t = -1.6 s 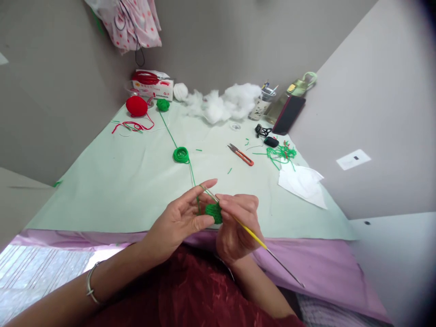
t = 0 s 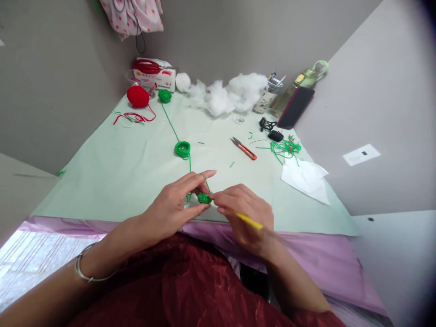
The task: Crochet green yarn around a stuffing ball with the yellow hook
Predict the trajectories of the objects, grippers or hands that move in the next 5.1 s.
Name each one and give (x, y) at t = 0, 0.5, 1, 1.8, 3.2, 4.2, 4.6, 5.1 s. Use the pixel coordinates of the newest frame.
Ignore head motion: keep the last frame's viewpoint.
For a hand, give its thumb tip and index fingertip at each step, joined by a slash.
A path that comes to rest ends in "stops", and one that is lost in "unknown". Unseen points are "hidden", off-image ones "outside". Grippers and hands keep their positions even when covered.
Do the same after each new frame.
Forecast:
yellow-handled crochet hook: (248, 220) (219, 243) (237, 248) (263, 243) (255, 203) (244, 204) (245, 208) (231, 215)
green crocheted stuffed ball: (204, 198) (212, 201) (213, 205) (211, 202) (216, 197) (210, 198) (211, 198) (188, 201)
left hand: (210, 202)/(219, 174) (211, 195)/(213, 172) (216, 203)/(219, 175) (223, 209)/(218, 168) (214, 195)/(215, 165) (217, 208)/(206, 156) (210, 205)/(203, 156) (189, 206)/(179, 169)
right hand: (220, 206)/(209, 205) (207, 212)/(199, 215) (216, 213)/(211, 214) (237, 223)/(235, 219) (238, 194)/(233, 189) (225, 201)/(222, 197) (214, 203)/(217, 200) (195, 207)/(195, 201)

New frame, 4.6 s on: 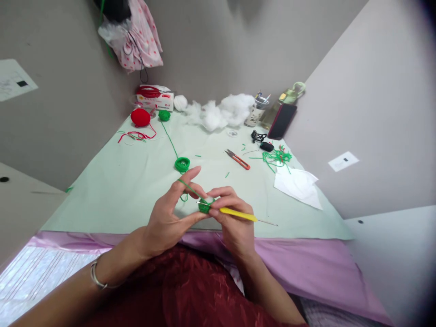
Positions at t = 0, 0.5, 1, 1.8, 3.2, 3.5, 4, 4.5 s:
yellow-handled crochet hook: (236, 213) (222, 218) (227, 203) (210, 184) (240, 186) (236, 188) (227, 188) (240, 199)
green crocheted stuffed ball: (206, 205) (185, 208) (187, 204) (185, 186) (216, 196) (207, 188) (202, 188) (205, 197)
left hand: (206, 212)/(198, 169) (187, 214)/(177, 181) (191, 212)/(181, 162) (190, 190)/(179, 152) (183, 196)/(193, 201) (206, 195)/(207, 159) (204, 194)/(198, 156) (208, 205)/(208, 164)
right hand: (208, 210)/(212, 207) (191, 213)/(191, 207) (203, 197)/(195, 195) (194, 184)/(192, 183) (227, 189)/(222, 189) (216, 185)/(213, 184) (212, 187)/(207, 181) (215, 188)/(212, 182)

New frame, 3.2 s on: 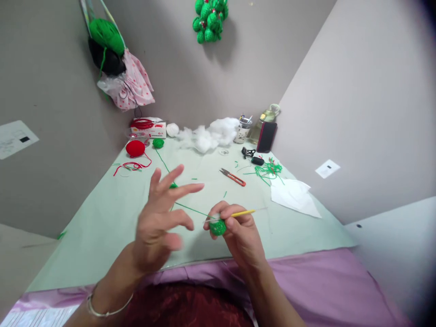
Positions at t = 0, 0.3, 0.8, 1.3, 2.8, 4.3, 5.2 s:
yellow-handled crochet hook: (238, 213) (235, 215) (227, 215) (240, 226) (250, 213) (219, 217) (211, 221)
green crocheted stuffed ball: (217, 226) (208, 218) (203, 218) (207, 228) (197, 228) (197, 231) (195, 242)
left hand: (188, 239)/(195, 234) (208, 223)/(204, 190) (205, 223)/(195, 185) (211, 236)/(206, 191) (197, 234)/(208, 197) (195, 234)/(206, 229) (194, 240)/(200, 240)
right hand: (227, 218)/(222, 218) (216, 214)/(213, 213) (213, 215)/(207, 210) (215, 217)/(212, 213) (242, 211)/(236, 211) (202, 224)/(205, 230) (197, 235)/(195, 235)

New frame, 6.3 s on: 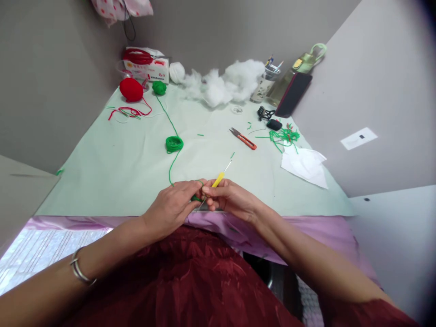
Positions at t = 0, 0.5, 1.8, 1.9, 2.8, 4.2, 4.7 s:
yellow-handled crochet hook: (218, 181) (216, 183) (258, 187) (259, 194) (259, 182) (258, 205) (263, 166)
green crocheted stuffed ball: (196, 197) (197, 199) (220, 189) (219, 188) (212, 187) (212, 188) (240, 187)
left hand: (199, 200)/(204, 195) (199, 202)/(207, 194) (219, 197)/(212, 152) (219, 196)/(212, 157) (215, 191)/(205, 147) (216, 192)/(196, 142) (170, 154)/(173, 154)
right hand: (201, 192)/(204, 195) (199, 191)/(200, 196) (228, 178)/(225, 175) (227, 179)/(225, 174) (239, 182)/(232, 180) (224, 189)/(216, 183) (251, 168)/(243, 172)

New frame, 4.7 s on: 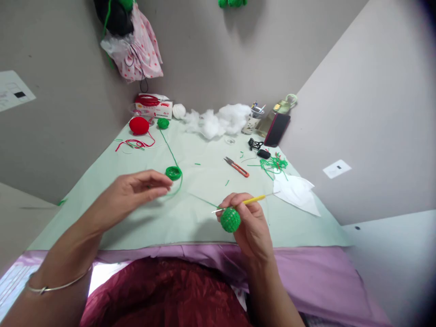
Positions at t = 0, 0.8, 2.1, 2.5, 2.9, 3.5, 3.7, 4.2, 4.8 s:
yellow-handled crochet hook: (249, 201) (247, 201) (230, 245) (229, 248) (248, 223) (247, 199) (252, 202) (256, 201) (256, 205)
green crocheted stuffed ball: (230, 220) (228, 226) (211, 202) (208, 209) (207, 214) (203, 211) (202, 211) (201, 209) (200, 207)
left hand: (170, 187)/(172, 186) (159, 158)/(174, 208) (210, 210)/(202, 170) (211, 212)/(212, 181) (210, 213)/(207, 175) (204, 209)/(209, 178) (202, 209)/(209, 180) (200, 205)/(210, 190) (199, 202)/(205, 198)
right hand: (239, 202)/(233, 205) (232, 207)/(227, 212) (220, 216)/(210, 211) (217, 219)/(210, 211) (223, 213)/(217, 211) (239, 197)/(231, 198) (239, 199)/(231, 199) (242, 195)/(235, 196) (240, 200)/(231, 203)

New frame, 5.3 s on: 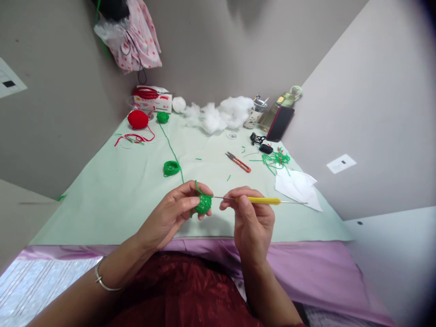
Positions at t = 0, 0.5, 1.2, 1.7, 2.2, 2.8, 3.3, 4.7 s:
yellow-handled crochet hook: (259, 200) (259, 200) (250, 209) (248, 203) (256, 198) (233, 254) (226, 249) (249, 203)
green crocheted stuffed ball: (203, 203) (204, 203) (210, 210) (207, 211) (206, 216) (207, 206) (209, 205) (210, 214)
left hand: (202, 197)/(209, 195) (203, 197)/(209, 196) (212, 214)/(208, 168) (214, 219)/(209, 168) (215, 223)/(213, 174) (208, 204)/(199, 170) (212, 206)/(202, 172) (214, 217)/(216, 183)
right hand: (241, 195)/(232, 197) (241, 195)/(233, 196) (228, 204)/(220, 203) (232, 204)/(225, 203) (241, 203)/(231, 207) (220, 227)/(209, 220) (216, 222)/(207, 216) (231, 205)/(223, 205)

